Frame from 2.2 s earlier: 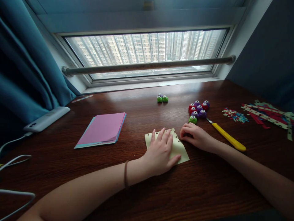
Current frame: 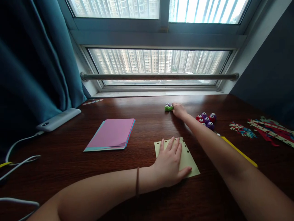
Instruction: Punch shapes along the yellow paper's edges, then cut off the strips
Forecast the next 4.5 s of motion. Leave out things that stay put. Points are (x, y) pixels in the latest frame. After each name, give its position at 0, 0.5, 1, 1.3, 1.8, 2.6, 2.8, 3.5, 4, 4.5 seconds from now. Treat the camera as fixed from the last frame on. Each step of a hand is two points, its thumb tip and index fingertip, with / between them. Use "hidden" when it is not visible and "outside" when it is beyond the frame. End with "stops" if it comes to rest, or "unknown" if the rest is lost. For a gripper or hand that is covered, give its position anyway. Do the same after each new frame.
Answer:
green craft punch: (172, 108) (189, 132) (198, 146) (197, 149) (197, 149) (196, 153) (195, 154) (192, 154) (193, 156) (194, 156)
right hand: (173, 110)/(172, 108) (188, 135)/(188, 128) (201, 149)/(197, 143) (199, 154)/(197, 146) (198, 154)/(196, 148) (198, 158)/(195, 151) (197, 158)/(194, 152) (195, 156)/(193, 152) (196, 156)/(193, 146) (196, 144)/(191, 136)

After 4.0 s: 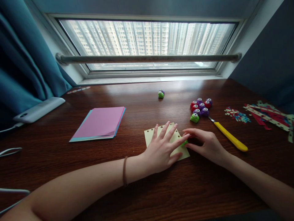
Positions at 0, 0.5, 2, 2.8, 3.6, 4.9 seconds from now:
green craft punch: (184, 143) (185, 143) hidden (183, 140) (200, 121) (199, 118)
left hand: (180, 154)/(190, 135) (180, 154)/(189, 138) (180, 153)/(184, 140) (180, 153)/(180, 129) (182, 153)/(179, 130) (182, 155)/(179, 134)
right hand: (187, 143)/(184, 133) (187, 131)/(183, 123) (166, 119)/(167, 119) (185, 146)/(179, 130) (201, 124)/(200, 120) (191, 129)/(191, 130)

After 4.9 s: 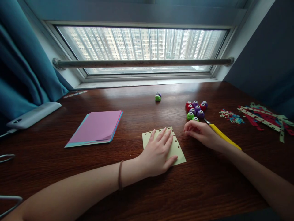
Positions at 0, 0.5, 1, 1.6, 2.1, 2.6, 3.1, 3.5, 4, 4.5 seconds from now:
green craft punch: (158, 98) (158, 98) (158, 98) (158, 98) (158, 103) (186, 132) (185, 144) (185, 145) (184, 146) (181, 149)
left hand: (178, 158)/(175, 137) (178, 157)/(174, 137) (182, 166)/(175, 136) (180, 164)/(174, 137) (180, 163)/(174, 137) (179, 161)/(175, 136) unknown
right hand: (187, 132)/(187, 133) (235, 101)/(237, 98) (231, 99)/(231, 96) (159, 101)/(156, 93) (160, 104)/(158, 102) (188, 135)/(186, 129) (185, 148)/(183, 141) (184, 150)/(184, 144) (185, 151)/(184, 144) (186, 152)/(181, 145)

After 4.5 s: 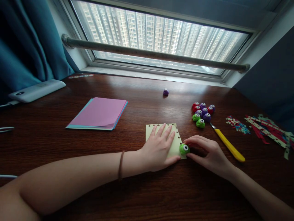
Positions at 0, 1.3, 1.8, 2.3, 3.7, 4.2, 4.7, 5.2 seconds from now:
right hand: (190, 153)/(185, 145) (189, 153)/(184, 144) (189, 153)/(184, 144) (188, 153)/(184, 140) (192, 139)/(188, 139) stops

